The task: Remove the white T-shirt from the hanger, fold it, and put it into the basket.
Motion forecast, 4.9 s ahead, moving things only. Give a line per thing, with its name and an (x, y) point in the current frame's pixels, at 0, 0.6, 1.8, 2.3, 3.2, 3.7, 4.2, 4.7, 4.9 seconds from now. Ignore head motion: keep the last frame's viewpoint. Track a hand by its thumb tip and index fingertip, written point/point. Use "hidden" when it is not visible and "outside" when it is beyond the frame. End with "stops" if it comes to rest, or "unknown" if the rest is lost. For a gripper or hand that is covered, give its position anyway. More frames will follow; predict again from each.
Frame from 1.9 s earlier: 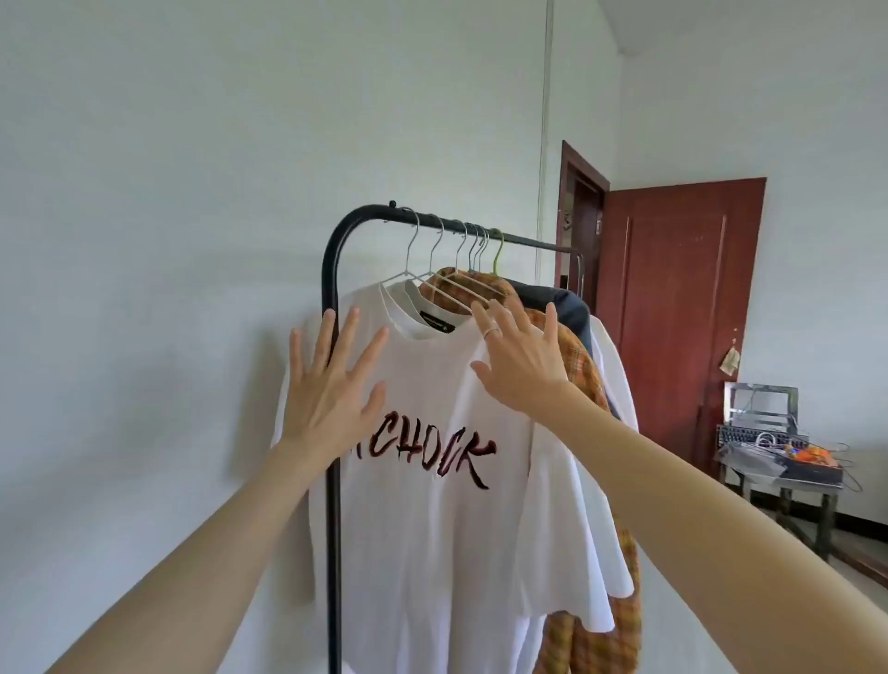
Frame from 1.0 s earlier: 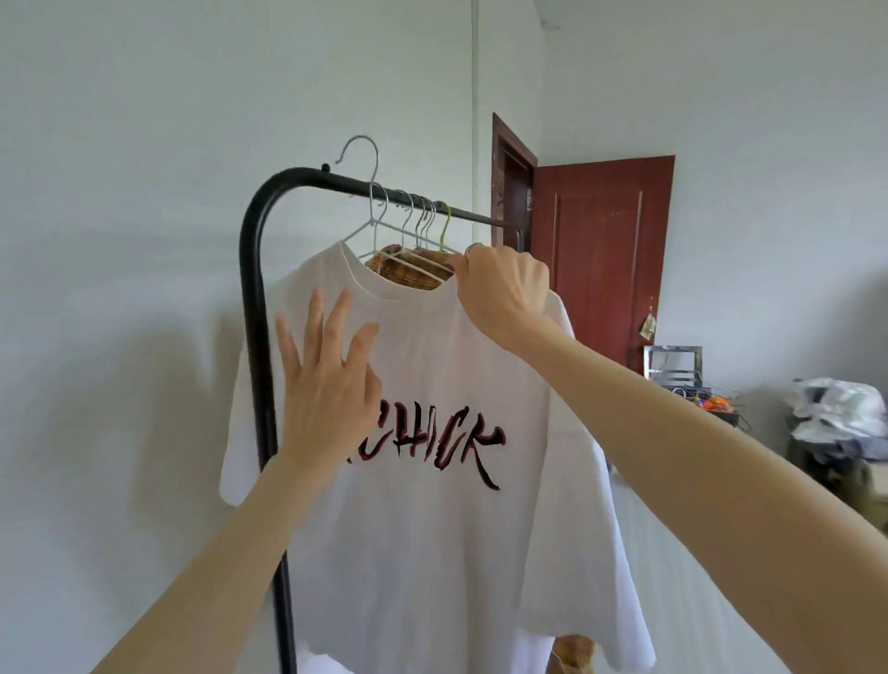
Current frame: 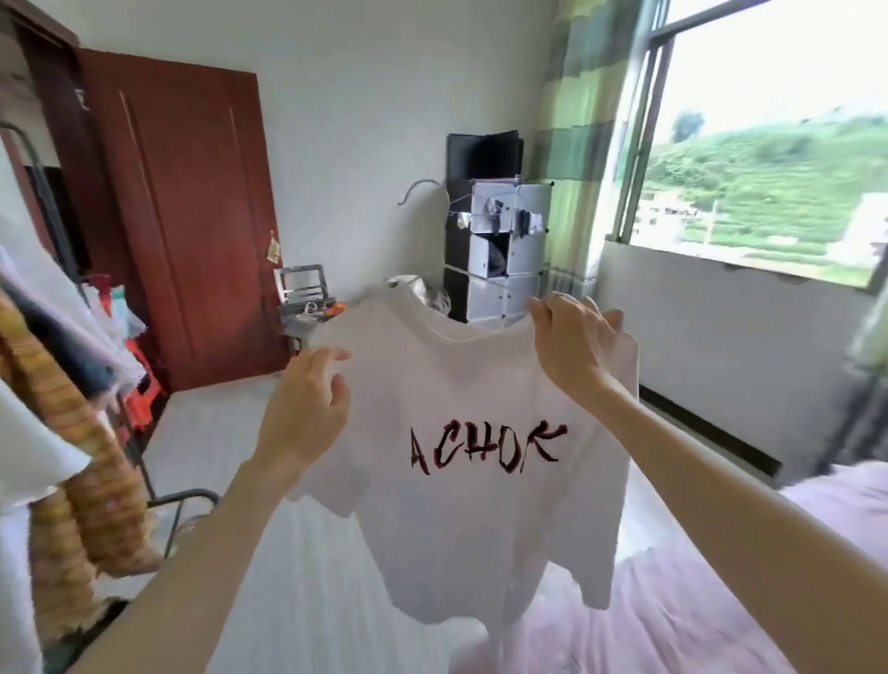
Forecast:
white ACHOCK T-shirt: (472, 466) outside outside outside outside outside outside outside outside
white wire hanger: (452, 257) outside outside outside outside outside outside outside outside
left hand: (334, 377)/(344, 357) (786, 362)/(803, 340) outside outside outside outside outside outside outside
right hand: (535, 293)/(548, 332) outside outside outside outside outside outside outside outside

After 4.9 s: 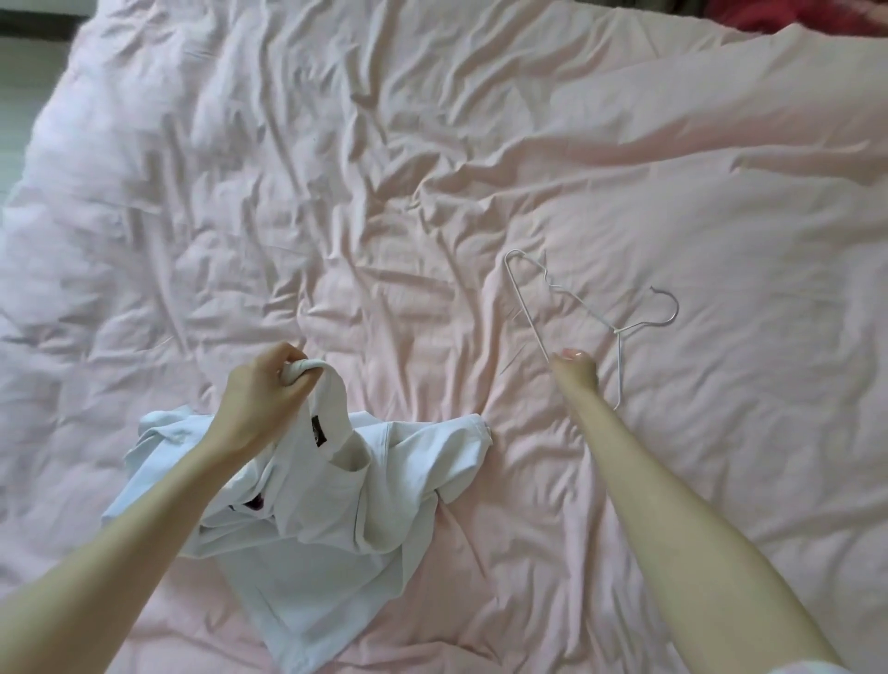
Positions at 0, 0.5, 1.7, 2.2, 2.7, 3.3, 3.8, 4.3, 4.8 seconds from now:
white ACHOCK T-shirt: (319, 514) (246, 582) (86, 646) (97, 605) (140, 557) outside hidden hidden outside
left hand: (316, 364)/(307, 371) (147, 431)/(137, 435) outside outside outside outside unknown
right hand: (553, 356)/(556, 351) (282, 459)/(319, 467) (406, 93)/(474, 243) (299, 292)/(460, 199) (511, 130)/(561, 231) (461, 577)/(520, 536) unknown

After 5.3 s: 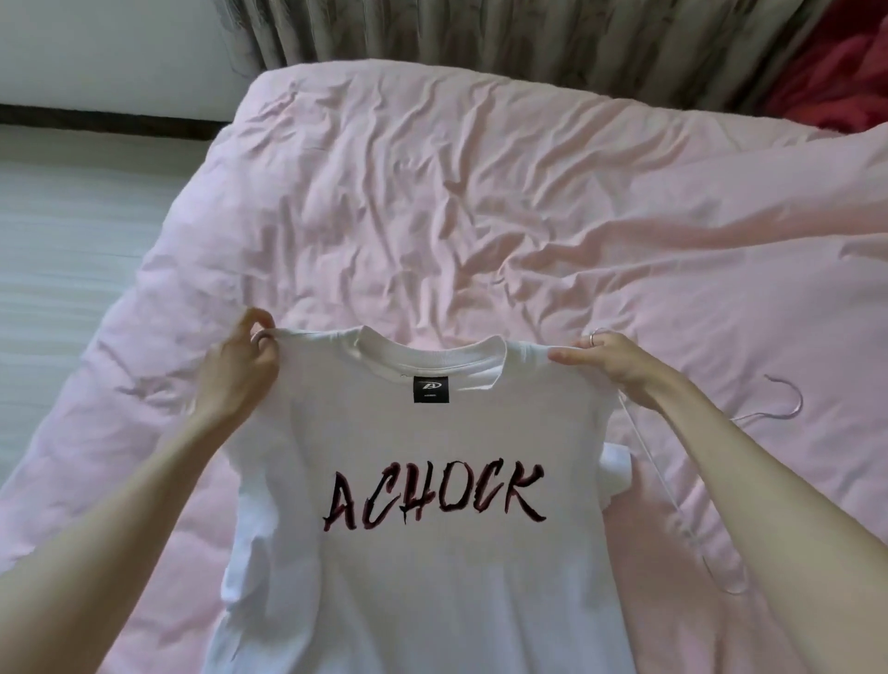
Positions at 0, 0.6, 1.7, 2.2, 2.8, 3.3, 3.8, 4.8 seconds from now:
white ACHOCK T-shirt: (430, 549) (424, 507) (396, 534) (389, 530) (368, 534) (351, 544) (352, 539) (344, 538)
left hand: (261, 339)/(270, 329) (322, 347)/(315, 347) (236, 432)/(234, 435) (157, 422)/(151, 423) (115, 436)/(136, 456) (123, 471)/(121, 466) (120, 455)/(132, 434) (110, 450)/(130, 438)
right hand: (537, 356)/(566, 376) (519, 341)/(535, 354) (340, 473)/(351, 435) (344, 474)/(356, 436) (189, 534)/(199, 479) (163, 557)/(155, 524) (157, 550)/(155, 531) (145, 551)/(136, 532)

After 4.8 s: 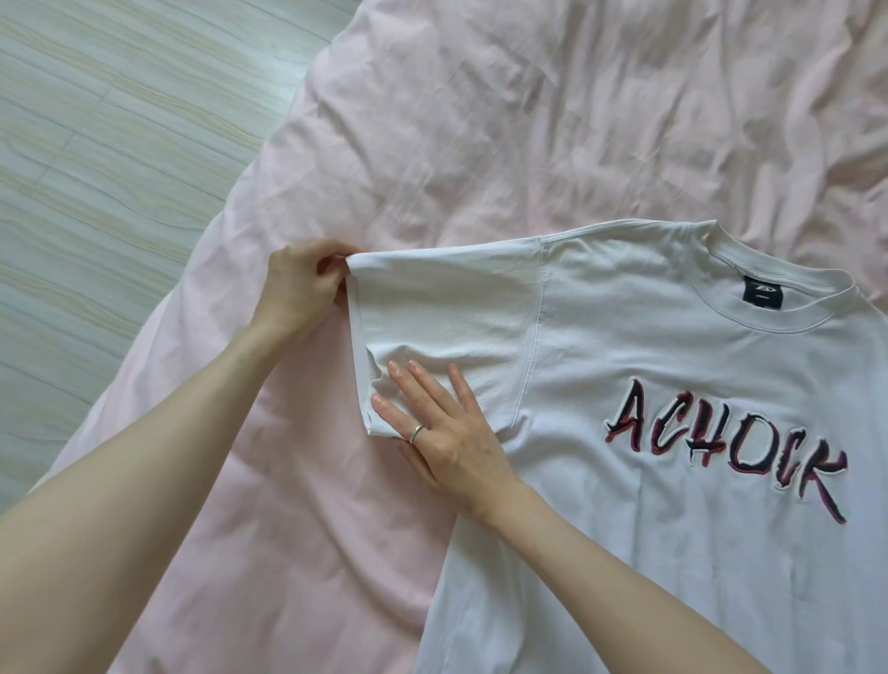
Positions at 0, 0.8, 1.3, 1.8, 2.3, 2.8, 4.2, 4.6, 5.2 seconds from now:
white ACHOCK T-shirt: (680, 507) (679, 526) (687, 543) (690, 549) (665, 546) (761, 579) (711, 615) (714, 657) outside
left hand: (339, 265)/(364, 258) (345, 330)/(347, 363) (355, 356)/(343, 367) (543, 466)/(550, 429) (769, 546)/(764, 491) (785, 522)/(779, 475) outside/(770, 629) outside outside
right hand: (395, 417)/(378, 387) (444, 406)/(439, 370) (497, 439)/(504, 389) (674, 518)/(672, 471) outside outside outside outside outside

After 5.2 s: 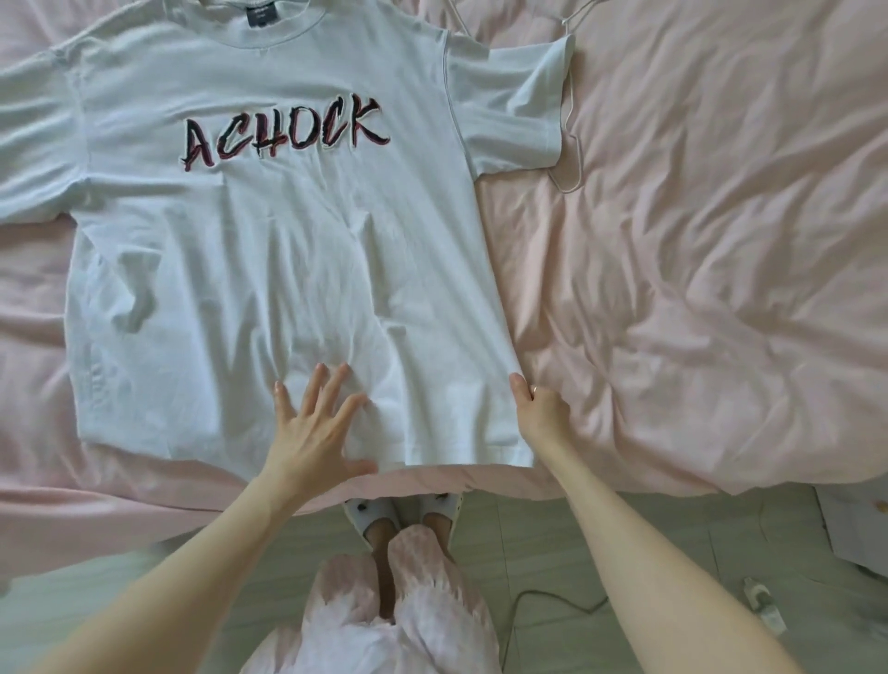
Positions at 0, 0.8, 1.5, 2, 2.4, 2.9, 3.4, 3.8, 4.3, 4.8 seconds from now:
white ACHOCK T-shirt: (284, 250) (301, 268) (309, 269) (266, 285) (264, 281) (267, 289) (258, 297) (252, 299) (258, 295) (260, 298)
left hand: (367, 482)/(353, 412) (317, 491)/(346, 472) (122, 466)/(109, 453) (222, 462)/(250, 467) (184, 434)/(189, 435) (134, 488)/(145, 473) (80, 480)/(85, 465) (13, 528)/(36, 515) (23, 515)/(41, 532) (27, 532)/(53, 541)
right hand: (517, 373)/(525, 412) (543, 378)/(565, 389) (313, 487)/(313, 422) (306, 447)/(298, 440) (329, 460)/(316, 444) (319, 457)/(306, 450) (306, 440)/(325, 408) (310, 451)/(327, 416) (316, 466)/(312, 415) (338, 463)/(339, 422)

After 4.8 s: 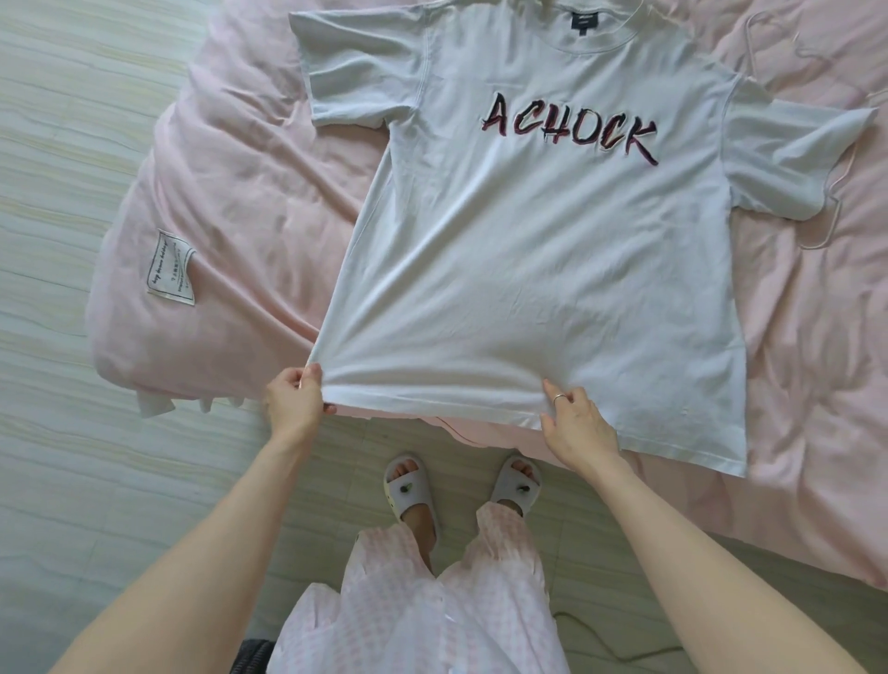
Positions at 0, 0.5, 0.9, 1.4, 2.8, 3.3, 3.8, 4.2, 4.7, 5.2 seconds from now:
white ACHOCK T-shirt: (548, 243) (550, 247) (558, 241) (576, 238) (539, 183) (534, 169) (561, 230) (568, 217) (565, 204) (552, 218)
left hand: (311, 362)/(322, 376) (341, 365)/(352, 370) (325, 358)/(322, 350) (302, 364)/(298, 359) (292, 100)/(288, 110) (370, 11)/(369, 7) (407, 112)/(403, 115) (409, 152)/(409, 132) (395, 121)/(409, 135) (398, 134)/(384, 120)
right hand: (547, 407)/(548, 374) (681, 437)/(659, 447) (747, 426)/(720, 416) (831, 442)/(813, 457) (397, 133)/(407, 111) (493, 51)/(474, 71) (522, 65)/(538, 73) (453, 36)/(464, 53) (438, 24)/(448, 31) (494, 123)/(506, 96)

